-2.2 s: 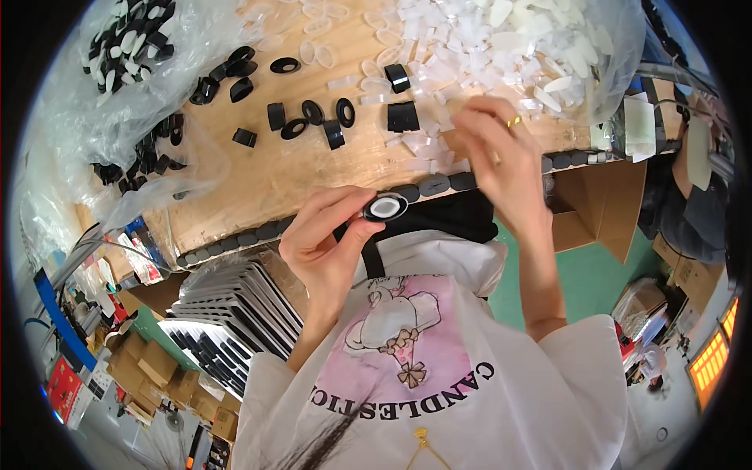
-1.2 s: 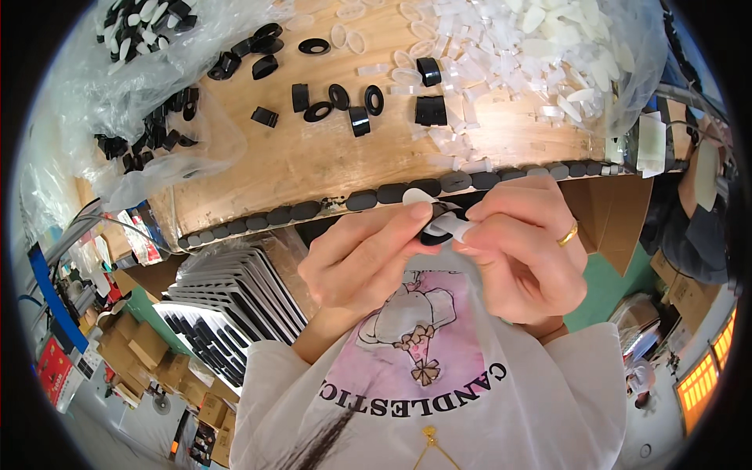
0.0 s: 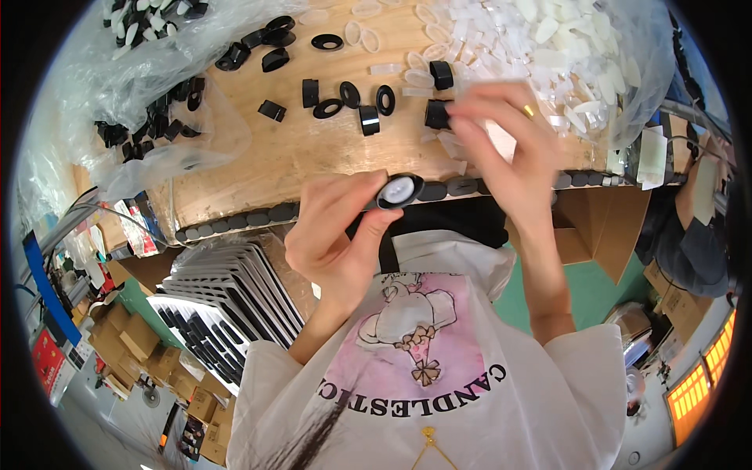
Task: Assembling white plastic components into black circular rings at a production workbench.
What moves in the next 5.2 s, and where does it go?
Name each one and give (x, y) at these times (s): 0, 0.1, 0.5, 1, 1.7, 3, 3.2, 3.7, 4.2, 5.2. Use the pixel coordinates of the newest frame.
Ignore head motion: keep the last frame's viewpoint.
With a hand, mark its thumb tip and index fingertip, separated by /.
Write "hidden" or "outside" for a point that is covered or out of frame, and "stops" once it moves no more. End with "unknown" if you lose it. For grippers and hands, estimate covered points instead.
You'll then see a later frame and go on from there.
black oval ring with white tip: (399, 190) (394, 190) (398, 163) (410, 160) (424, 186) hidden hidden hidden hidden hidden
black oval ring: (369, 120) (369, 120) (369, 120) (369, 120) (369, 120) (375, 122) (380, 136) (425, 159) (428, 186) (432, 175)
white tapered plastic tip: hidden hidden hidden hidden hidden hidden hidden (510, 133) (446, 195) (459, 178)
black oval ring: (350, 94) (350, 94) (350, 94) (350, 94) (350, 94) (361, 96) (368, 108) stops
small translucent plastic insert: (401, 190) (395, 190) (398, 163) hidden hidden hidden hidden hidden hidden hidden
clear oval plastic collar: hidden hidden hidden (424, 165) (425, 208) hidden hidden hidden hidden hidden
left hand: (398, 211)/(381, 180) (392, 207)/(370, 174) (393, 183)/(380, 152) (401, 174)/(397, 143) (409, 208)/(406, 181) (371, 139)/(374, 110) (374, 154)/(380, 125) (418, 172)/(421, 133) (415, 195)/(410, 157) (425, 195)/(411, 155)
right hand: (450, 148)/(452, 126) (433, 106)/(429, 88) (428, 101)/(414, 80) (435, 172)/(437, 157) (437, 214)/(454, 171) (546, 67)/(545, 48) (549, 73)/(546, 52) (512, 131)/(522, 122) (447, 202)/(470, 197) (455, 196)/(471, 175)

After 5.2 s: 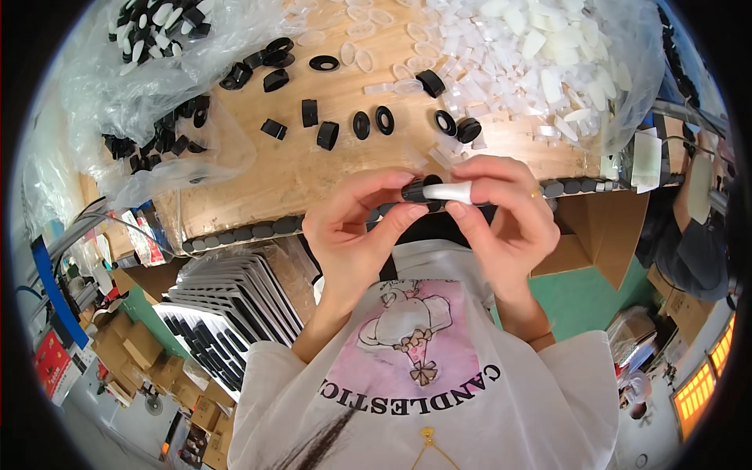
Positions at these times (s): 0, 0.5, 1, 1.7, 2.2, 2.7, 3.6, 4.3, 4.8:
black oval ring: (421, 192) (406, 217) (412, 214) (431, 211) (427, 233) (433, 233) (418, 194) (441, 207) (443, 220)
white tapered plastic tip: (449, 193) (435, 225) (437, 220) (448, 207) (430, 233) (434, 232) (419, 194) (444, 206) (446, 219)
small translucent plastic insert: hidden hidden hidden hidden hidden hidden hidden (475, 213) (451, 221)
left hand: (418, 209)/(404, 172) (409, 233)/(395, 198) (420, 232)/(402, 193) (413, 222)/(399, 198) (392, 216)/(400, 204) (403, 211)/(406, 202) (425, 204)/(416, 171) (440, 221)/(434, 174) (447, 235)/(434, 189)
right hand: (445, 209)/(459, 190) (447, 227)/(463, 227) (455, 227)/(470, 223) (436, 226)/(469, 188) (434, 244)/(474, 202) (439, 242)/(503, 197) (538, 137)/(543, 131) (468, 213)/(474, 203) (462, 225)/(465, 213)

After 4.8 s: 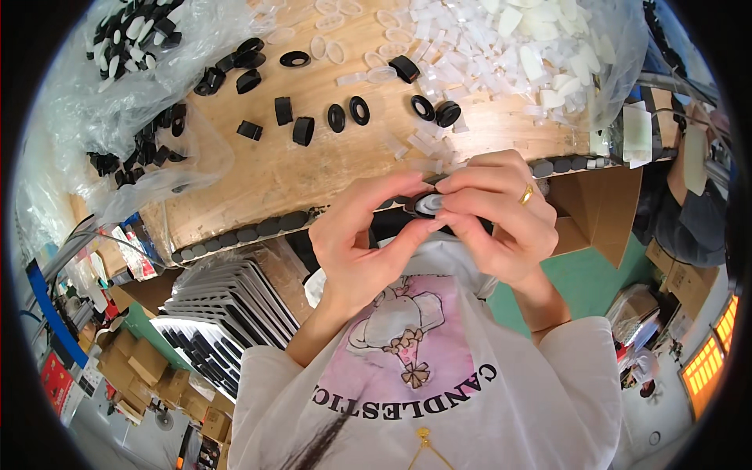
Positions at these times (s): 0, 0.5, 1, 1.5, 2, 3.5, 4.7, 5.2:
black oval ring: (425, 206) (417, 198) (376, 176) (344, 163) (351, 171) (385, 235) hidden hidden
white tapered plastic tip: (429, 204) (417, 197) (376, 176) (344, 163) hidden (381, 200) hidden hidden
black oval ring: (249, 130) (249, 130) (249, 130) (249, 130) (249, 130) (249, 130) (260, 143) (327, 158)
black oval ring: (283, 110) (283, 110) (283, 110) (283, 110) (283, 110) (283, 110) (283, 110) (348, 135)
black oval ring: (302, 130) (302, 130) (302, 130) (302, 130) (302, 130) (302, 130) (302, 130) (373, 157)
small translucent plastic insert: (434, 206) (417, 197) (376, 176) hidden hidden hidden hidden hidden
clear oval plastic collar: hidden hidden hidden (368, 149) (359, 170) hidden hidden hidden
left hand: (432, 222)/(412, 173) (413, 208)/(401, 180) (377, 188)/(362, 162) (350, 172)/(335, 150) (347, 180)/(342, 153) (357, 236)/(369, 234) (273, 132)/(268, 104) (336, 162)/(325, 136)
right hand: (446, 210)/(447, 195) (448, 191)/(449, 172) (394, 85)/(388, 61) (380, 155)/(394, 132) (389, 193)/(382, 182) (401, 245)/(406, 212) (554, 108)/(545, 88) (564, 93)/(564, 86)

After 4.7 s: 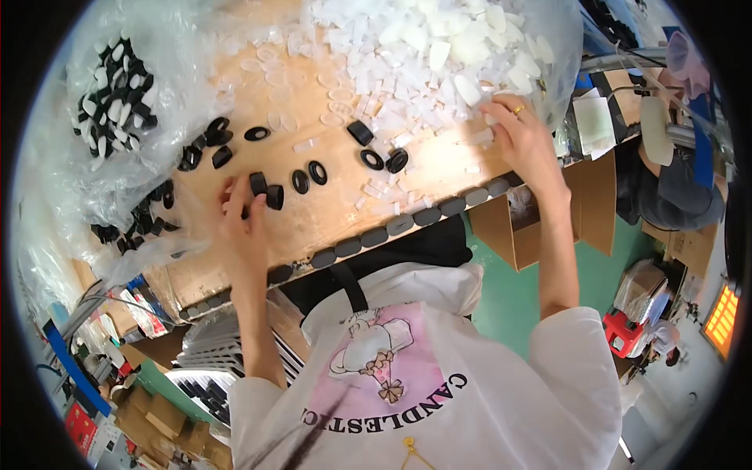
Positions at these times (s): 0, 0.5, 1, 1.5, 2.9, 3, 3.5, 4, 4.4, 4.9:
black oval ring: (242, 210) (298, 218) (313, 252) (324, 263) (327, 265) (328, 264) (330, 269) (327, 270) (330, 274) (333, 274)
white tapered plastic tip: hidden hidden (348, 258) (340, 266) (346, 270) stops
black oval ring: (257, 184) (315, 194) stops
black oval ring: (275, 196) (340, 210) stops
left hand: (252, 197)/(244, 174) (308, 218)/(296, 196) (320, 270)/(304, 229) (339, 280)/(311, 247) (337, 278)/(312, 247) (338, 280)/(312, 245) (341, 285)/(318, 249) (339, 286)/(318, 251) (339, 292)/(319, 253) (341, 292)/(321, 254)
right hand: (502, 125)/(489, 109) (509, 109)/(508, 102) (364, 265)/(372, 251) (350, 271)/(358, 266) (367, 271)/(368, 271) (369, 270)/(370, 272) (370, 278)/(369, 273) (367, 271)/(369, 265) (368, 269)/(372, 268) (366, 275)/(369, 270)

